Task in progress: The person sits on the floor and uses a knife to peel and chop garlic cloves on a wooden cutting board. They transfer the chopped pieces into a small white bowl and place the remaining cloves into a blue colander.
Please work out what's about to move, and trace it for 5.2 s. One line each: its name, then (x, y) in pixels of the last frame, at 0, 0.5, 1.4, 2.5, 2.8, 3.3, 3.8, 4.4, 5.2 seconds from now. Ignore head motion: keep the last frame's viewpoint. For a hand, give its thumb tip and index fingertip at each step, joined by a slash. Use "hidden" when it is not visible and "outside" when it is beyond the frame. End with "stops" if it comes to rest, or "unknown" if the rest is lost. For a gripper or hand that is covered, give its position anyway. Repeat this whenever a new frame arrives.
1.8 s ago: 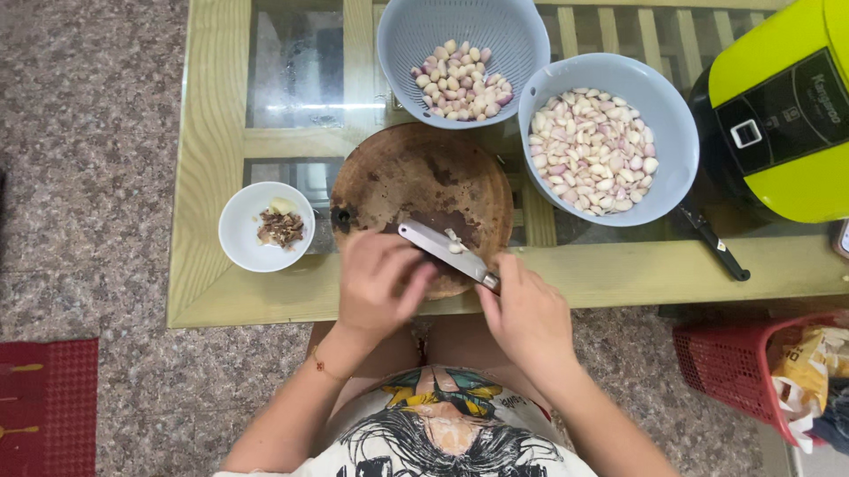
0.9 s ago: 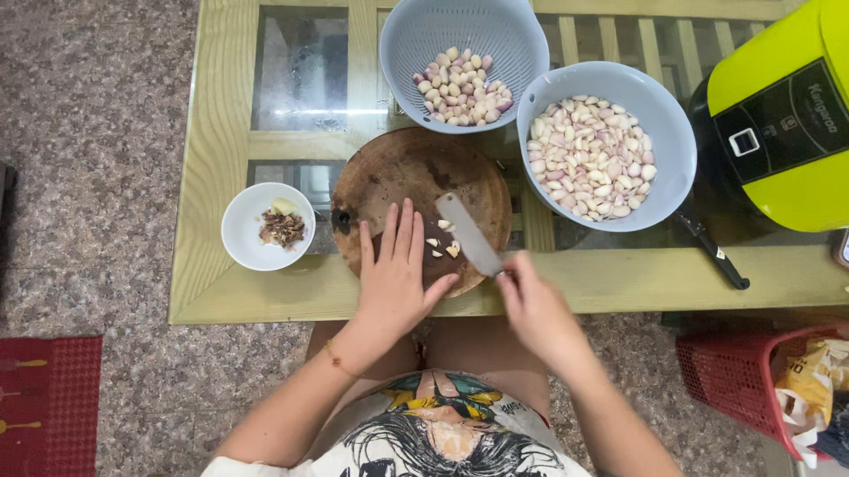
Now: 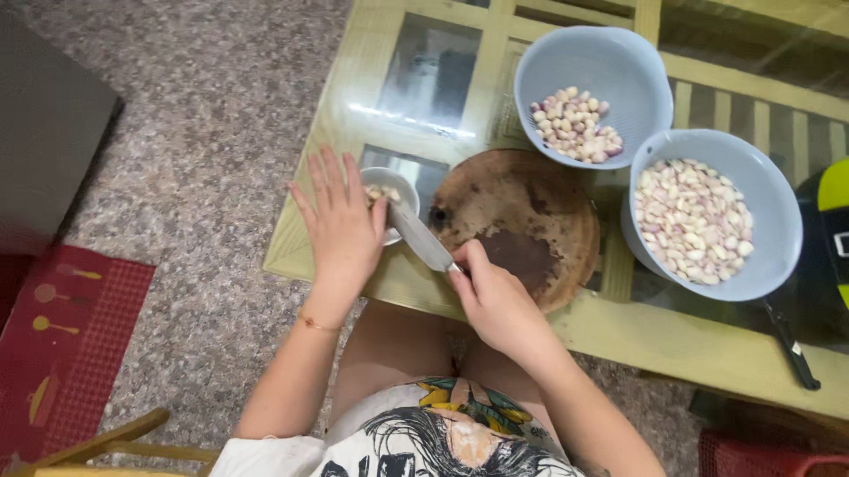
cleaver knife with wooden handle: (432, 249) (458, 265) (588, 322) (583, 315) (584, 313) (595, 317) (550, 307) (532, 305) (524, 294)
chopped garlic pieces: (382, 193) (376, 198) (366, 205) stops
left hand: (385, 201)/(348, 156) (381, 233)/(406, 204) (572, 143)/(570, 142) (569, 116)/(570, 120) (568, 119)/(572, 122) (614, 155)/(619, 145) (520, 288)/(519, 289) (511, 287)/(512, 288) (509, 286)/(510, 286)
right hand: (453, 277)/(454, 270) (490, 291)/(486, 281) (609, 345)/(584, 350) (603, 340)/(580, 341) (603, 340)/(581, 340) (610, 334)/(589, 341) (553, 336)/(556, 337) (540, 342)/(555, 353) (529, 326)/(539, 329)

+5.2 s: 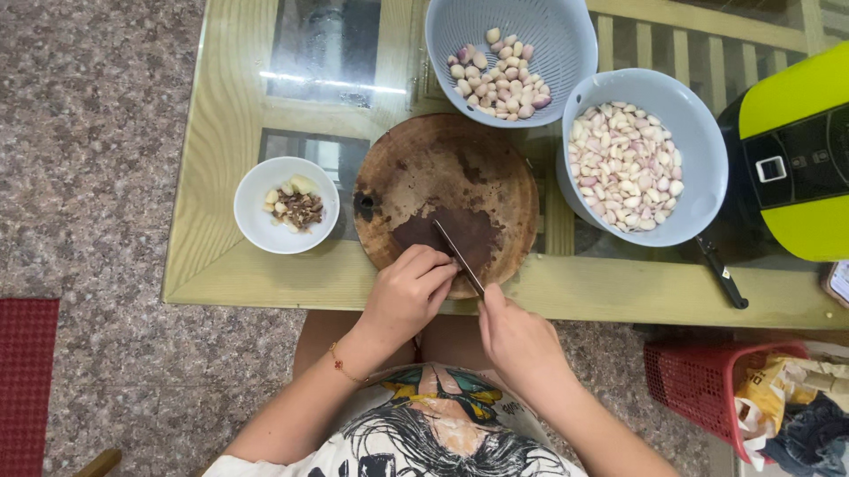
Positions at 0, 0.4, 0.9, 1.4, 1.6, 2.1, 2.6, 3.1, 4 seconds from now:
cleaver knife with wooden handle: (470, 273) (488, 273) (480, 270) (489, 263) (501, 251) (656, 193) (707, 292) (714, 311) (638, 306)
peeled garlic clove: (454, 262) (462, 259) (472, 254) (482, 250) (505, 243) hidden hidden hidden hidden
left hand: (452, 270)/(453, 271) (460, 266)/(467, 265) (461, 264)/(465, 267) (463, 267)/(465, 269) (466, 261)/(463, 261) (455, 258)/(455, 258) (617, 111)/(621, 111) (491, 116)/(486, 106) (556, 146)/(560, 146)
right hand: (480, 307)/(491, 307) (497, 307)/(504, 316) (487, 309)/(490, 312) (505, 294)/(511, 261) (527, 288)/(511, 242) (662, 233)/(675, 188) (702, 314)/(686, 289) (697, 333)/(684, 304) (632, 327)/(613, 299)

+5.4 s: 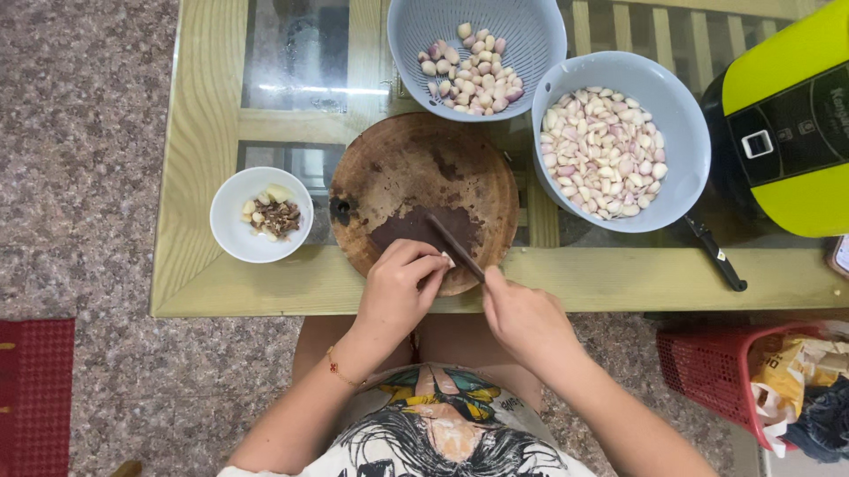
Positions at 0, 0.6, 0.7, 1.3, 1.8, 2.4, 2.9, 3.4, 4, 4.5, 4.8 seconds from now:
cleaver knife with wooden handle: (467, 260) (452, 263) (447, 257) (460, 256) (454, 255) (498, 245) (484, 223) (528, 276) (522, 267) (528, 274) (531, 275)
peeled garlic clove: (447, 260) (448, 259) (448, 258) (451, 259) (461, 249) hidden hidden hidden (586, 136) hidden hidden
left hand: (441, 264)/(446, 265) (437, 264)/(440, 267) (439, 265)/(442, 266) (443, 264)/(448, 264) (441, 265)/(447, 266) (433, 269)/(475, 256) (402, 260)/(426, 242) (434, 259)/(446, 258) (602, 170)/(618, 137) (460, 108)/(451, 100) (466, 75)/(473, 79)
right hand: (484, 297)/(489, 295) (480, 307)/(481, 297) (472, 296)/(474, 290) (479, 293)/(486, 295) (471, 297)/(475, 292) (510, 275)/(507, 237) (502, 246)/(473, 207) (537, 290)/(530, 256) (529, 285)/(520, 252) (533, 288)/(528, 253) (535, 288)/(530, 254)

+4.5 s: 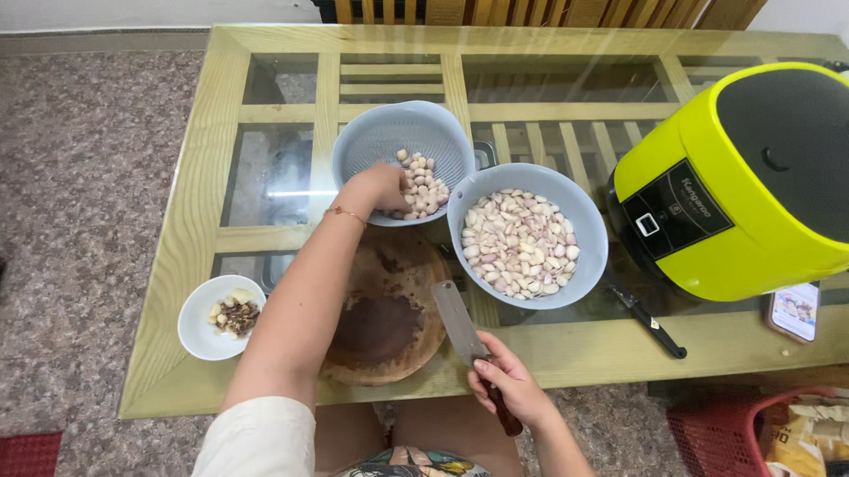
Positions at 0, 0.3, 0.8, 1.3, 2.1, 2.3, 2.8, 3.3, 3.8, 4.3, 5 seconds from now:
cleaver knife with wooden handle: (474, 352) (476, 353) (475, 348) (396, 358) (388, 332) (385, 355) (378, 338) (380, 345) (378, 326) (428, 333) (427, 350)
peeled garlic clove: hidden hidden hidden hidden (377, 351) (370, 346) (372, 345) (374, 344) (381, 334) (382, 337) (402, 319)
left hand: (402, 211)/(394, 206) (404, 185)/(412, 187) (386, 261)/(393, 262) (365, 348)/(370, 347) (365, 351)/(368, 349) (366, 350)/(367, 351) (367, 349)/(369, 350) (372, 346)/(373, 346) (373, 344)/(376, 343) (371, 362)/(371, 341) (397, 326)/(404, 321)
right hand: (480, 366)/(472, 332) (481, 366)/(473, 334) (479, 357)/(469, 334) (407, 391)/(403, 378) (388, 360)/(394, 342) (394, 387)/(404, 387) (389, 366)/(395, 367) (393, 376)/(399, 380) (392, 360)/(401, 358) (433, 359)/(443, 348) (431, 366)/(436, 357)

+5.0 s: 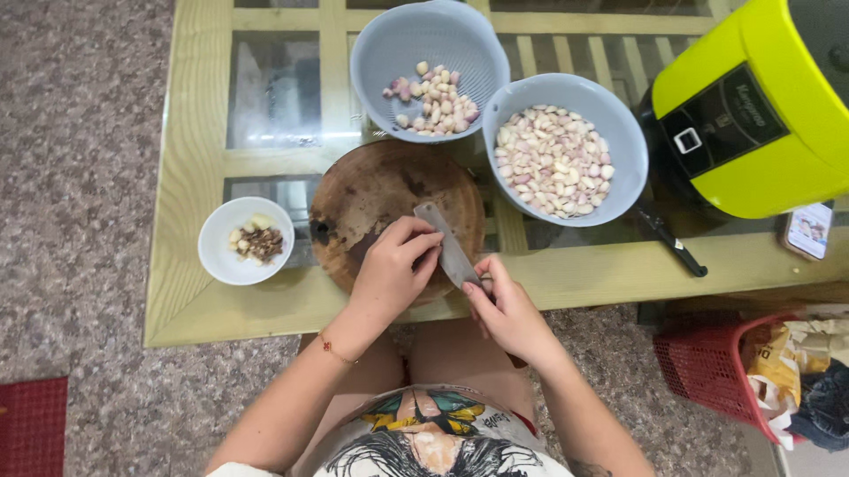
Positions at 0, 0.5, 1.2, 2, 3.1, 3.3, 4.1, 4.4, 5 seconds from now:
cleaver knife with wooden handle: (462, 272) (592, 255) (571, 258) (503, 281) (427, 285) (428, 277) (432, 288) (424, 280) (424, 278)
peeled garlic clove: (439, 238) (528, 132) hidden hidden hidden hidden hidden hidden hidden
peeled garlic clove: hidden hidden hidden (426, 236) (410, 274) (407, 280) (405, 274) stops
left hand: (434, 246)/(442, 240) (530, 159)/(520, 155) (453, 124)/(452, 124) (422, 248)/(432, 231) (403, 280)/(402, 280) (407, 287)/(406, 281) (398, 278)/(401, 279) (397, 277)/(400, 278) (400, 275)/(404, 273)
right hand: (468, 286)/(471, 279) (598, 259)/(594, 254) (572, 271)/(576, 263) (504, 300)/(496, 304) (442, 312)/(451, 317) (443, 305)/(447, 313) (447, 314)/(462, 319) (440, 307)/(447, 307) (442, 308)/(449, 309)

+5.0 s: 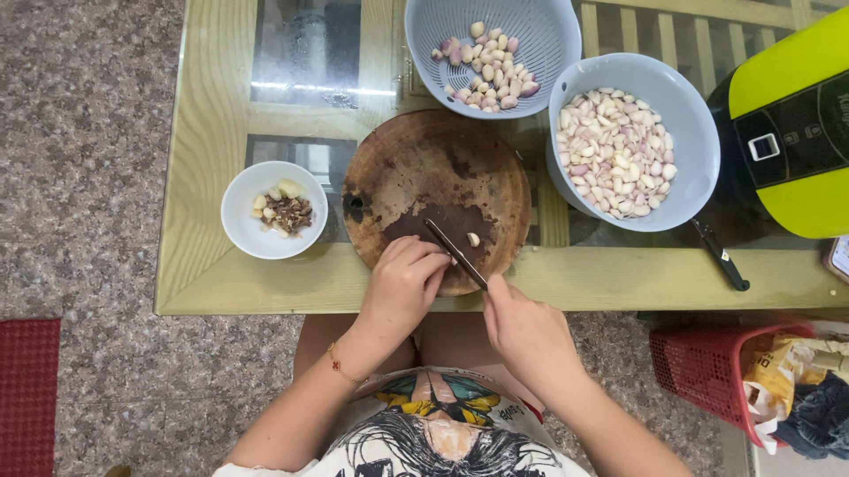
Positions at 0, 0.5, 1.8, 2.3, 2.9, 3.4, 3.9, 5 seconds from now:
cleaver knife with wooden handle: (468, 268) (469, 265) (547, 269) (547, 269) (551, 271) (549, 270) (549, 270) (522, 266)
left hand: (442, 262)/(447, 260) (442, 259)/(448, 262) (431, 240)/(439, 240) (550, 141)/(559, 143) (435, 211)/(430, 195) (441, 217)/(445, 218) (466, 201)/(463, 203) (474, 256)/(470, 260)
right hand: (487, 303)/(492, 304) (485, 295)/(492, 300) (550, 281)/(535, 279) (548, 279)/(536, 281) (554, 281)/(543, 287) (552, 281)/(540, 286) (552, 279)/(542, 286) (532, 290)/(521, 295)

